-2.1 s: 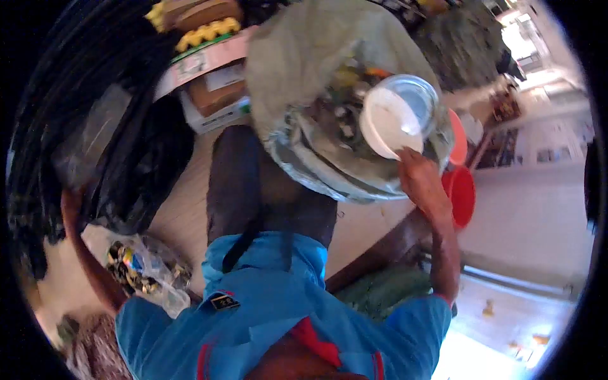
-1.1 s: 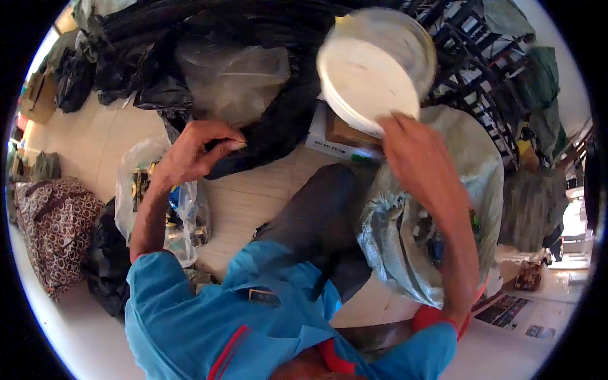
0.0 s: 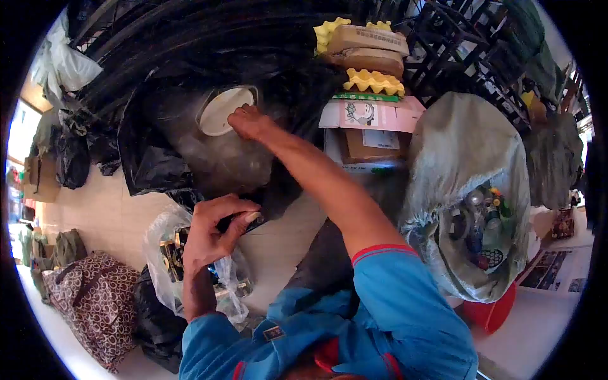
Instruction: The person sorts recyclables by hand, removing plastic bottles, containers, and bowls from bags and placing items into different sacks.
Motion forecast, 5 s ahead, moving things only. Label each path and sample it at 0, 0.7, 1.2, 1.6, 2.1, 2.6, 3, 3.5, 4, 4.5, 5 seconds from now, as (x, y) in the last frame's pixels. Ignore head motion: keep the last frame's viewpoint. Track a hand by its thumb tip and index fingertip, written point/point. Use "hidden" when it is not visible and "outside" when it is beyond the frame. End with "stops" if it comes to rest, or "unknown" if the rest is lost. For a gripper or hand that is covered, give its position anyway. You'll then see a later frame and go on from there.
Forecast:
stack of round white and clear plastic lids: (227, 110) (249, 132) stops
clear bottle with blue cap and dark label: hidden (493, 230) (481, 218) (527, 285) outside outside hidden hidden hidden hidden hidden
water bottle with green label and white cap: hidden hidden hidden hidden hidden (463, 265) (455, 259) (457, 245) (471, 235) (479, 287) outside
white plastic bowl with green-printed lid: hidden hidden hidden hidden hidden hidden hidden (457, 282) (462, 272) (493, 286) (469, 261)
large beige woven sack: (465, 195) (465, 195) (465, 195) (465, 204) (467, 219) (463, 207) stops
black plastic garbage bag: (219, 138) (256, 158) (296, 189) stops
left hand: (249, 216)/(253, 207) (227, 195)/(225, 183) (438, 236)/(444, 227) (453, 262)/(453, 258) (451, 256)/(454, 255) (448, 273)/(463, 264) (451, 265)/(460, 252) (455, 249)/(459, 234) (470, 210)/(470, 203) (487, 266)/(490, 258) (466, 257)/(474, 246)
right hand: (242, 127)/(237, 125) (445, 177)/(446, 166) (470, 240)/(477, 230) (515, 285)/(523, 280) outside outside (489, 274)/(492, 265) (456, 292)/(468, 268) (461, 287)/(469, 265) (463, 317)/(482, 293) outside

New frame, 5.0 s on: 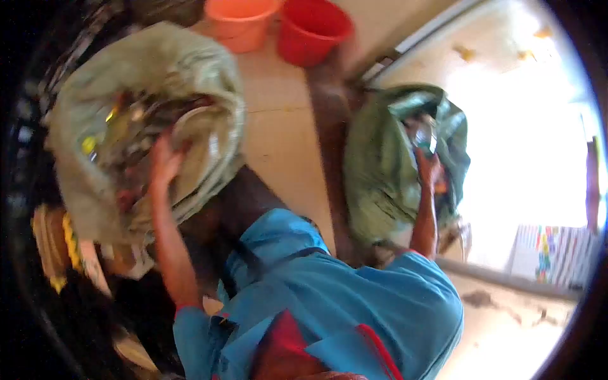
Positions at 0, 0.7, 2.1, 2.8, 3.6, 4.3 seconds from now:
white plastic bowl with green-printed lid: (197, 128) (171, 137) (139, 176) (140, 192) (104, 216) (118, 203)
clear rectangular plastic container: hidden hidden hidden hidden (152, 170) (135, 123)
left hand: (186, 141)/(177, 125) (155, 160)/(145, 149) (117, 201)/(123, 191) (130, 208)/(128, 196) (102, 237)/(98, 228) (111, 227)/(109, 213)
right hand: (419, 150)/(432, 151) (373, 78)/(375, 69) (143, 153)/(153, 149) (121, 176)/(134, 154) (164, 184)/(151, 155) (150, 115)/(148, 90)

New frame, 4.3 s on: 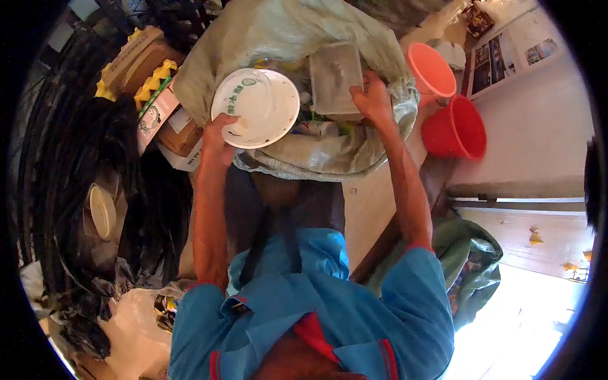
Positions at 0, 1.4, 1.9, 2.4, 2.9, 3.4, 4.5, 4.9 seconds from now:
white plastic bowl with green-printed lid: (255, 107) (100, 233) (85, 206) (84, 231) (84, 236) stops
clear rectangular plastic container: (336, 80) (114, 213) (105, 189) (105, 189) hidden hidden hidden hidden
clear bottle with red-and-white label: hidden hidden hidden (289, 104) (290, 111) (474, 166) (468, 275) (470, 276)
Pepsi bottle with blue cap: hidden hidden hidden hidden hidden (299, 135) (300, 117) (306, 104)
left hand: (231, 115)/(235, 104) (97, 252)/(97, 247) (97, 226)/(85, 224) (83, 243)/(82, 242) (106, 184)/(101, 170) (282, 145)/(281, 135) (298, 123)/(300, 103) (305, 122)/(298, 98)
right hand: (352, 89)/(362, 71) (122, 221)/(125, 207) (128, 200)/(129, 187) (335, 103)/(340, 94) (301, 128)/(312, 101) (498, 209)/(494, 196) (465, 285)/(465, 283) (447, 182)/(450, 170)

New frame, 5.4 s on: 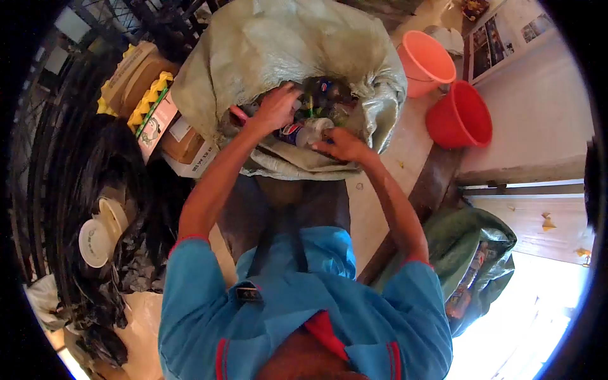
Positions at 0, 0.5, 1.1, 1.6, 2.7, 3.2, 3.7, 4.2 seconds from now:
Pepsi bottle with blue cap: (302, 133) (308, 128) (323, 129) (321, 130) (423, 165) (469, 289) (480, 288) (480, 288)
clear bottle with white cap and purple label: (294, 104) (302, 103) (312, 101) (320, 98) (460, 123) (486, 277) (499, 284) (499, 284)
green woven sack: (456, 261) (456, 261) (456, 261) (456, 261) (456, 261) (456, 261) (478, 277) (458, 275)
left hand: (290, 112)/(299, 93) (299, 114)/(311, 89) (314, 112)/(319, 84) (313, 105)/(321, 84) (314, 129)/(316, 122) (316, 139)/(321, 134) (315, 142)/(315, 136) (318, 144)/(319, 139)
right hand: (314, 143)/(325, 138) (309, 118)/(323, 109) (322, 118)/(332, 97) (324, 107)/(332, 88) (490, 158)/(490, 154) (475, 310)/(464, 312) (473, 313)/(473, 315) (474, 316)/(466, 318)

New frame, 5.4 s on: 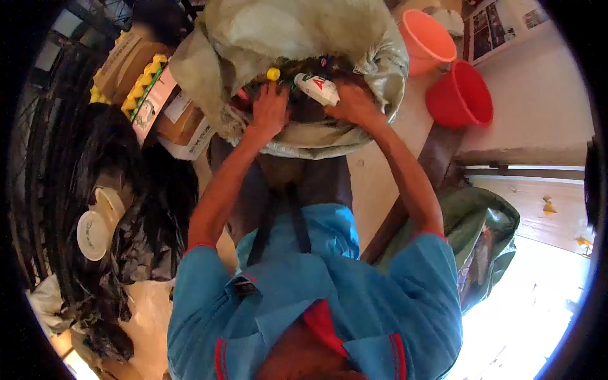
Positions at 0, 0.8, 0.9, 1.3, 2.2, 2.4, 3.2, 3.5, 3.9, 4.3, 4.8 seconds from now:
small white drink bottle with red and green print: (317, 89) (487, 264) (492, 261) (485, 265) (498, 294) (493, 284) (491, 281) stops
square tea bottle with white label and green neck band: hidden (277, 86) (278, 80) (267, 75) (452, 197) (486, 221) (495, 262) (485, 268) stops
large beige woven sack: (290, 74) (290, 74) (290, 74) (290, 74) (290, 74) (290, 74) (290, 74) (290, 74) (294, 62) (299, 51) (295, 57)
green woven sack: (465, 242) (465, 242) (465, 242) (465, 242) (478, 262) (479, 261) (499, 230) stops
left hand: (285, 104)/(283, 83) (280, 96)/(269, 72) (275, 88)/(264, 67) (228, 90)/(239, 75) (443, 183)/(441, 160) (476, 206)/(474, 185) (483, 201)/(480, 180) (325, 83)/(323, 79) (292, 20)/(277, 15) outside (241, 22)/(226, 23)
right hand: (329, 112)/(336, 92) (481, 266)/(480, 265) (482, 263)/(481, 264) (476, 273)/(473, 276) (500, 286)/(496, 298) (493, 276)/(485, 285) (482, 263)/(493, 273) (466, 266)/(480, 270) (456, 168)/(462, 158) (355, 9)/(365, 15) (368, 34)/(370, 21)

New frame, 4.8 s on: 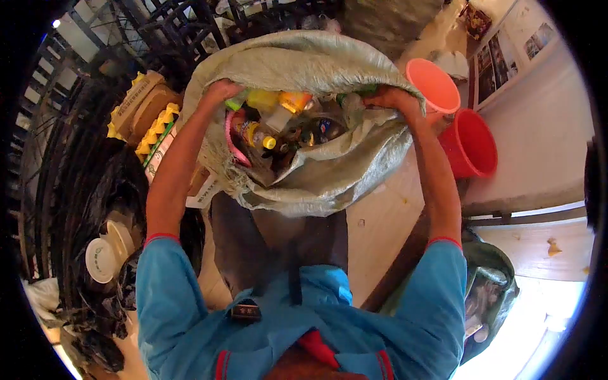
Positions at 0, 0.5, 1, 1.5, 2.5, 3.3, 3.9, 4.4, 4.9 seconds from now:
clear bottle with orange-yellow label and gold cap: (293, 102) (293, 102) (293, 102) (293, 102) (275, 136) (242, 182) (315, 231) (406, 256) (473, 300)
large clear bottle with green cap: hidden hidden hidden hidden hidden (357, 142) (323, 182) (473, 270) (482, 314)
left hand: (247, 88)/(234, 85) (237, 101)/(235, 97) (240, 133)/(238, 125) (290, 66)/(294, 72) (291, 137)/(280, 127) (234, 198)/(248, 157) (298, 252)/(320, 216) (410, 294)/(451, 291) (409, 281)/(420, 275)
right hand: (367, 102)/(370, 85) (381, 130)/(380, 113) (368, 158)/(364, 141) (379, 132)/(371, 124) (382, 150)/(381, 138) (375, 164)/(372, 157) (357, 242)/(364, 206) (434, 319)/(440, 301) (452, 331)/(458, 332)

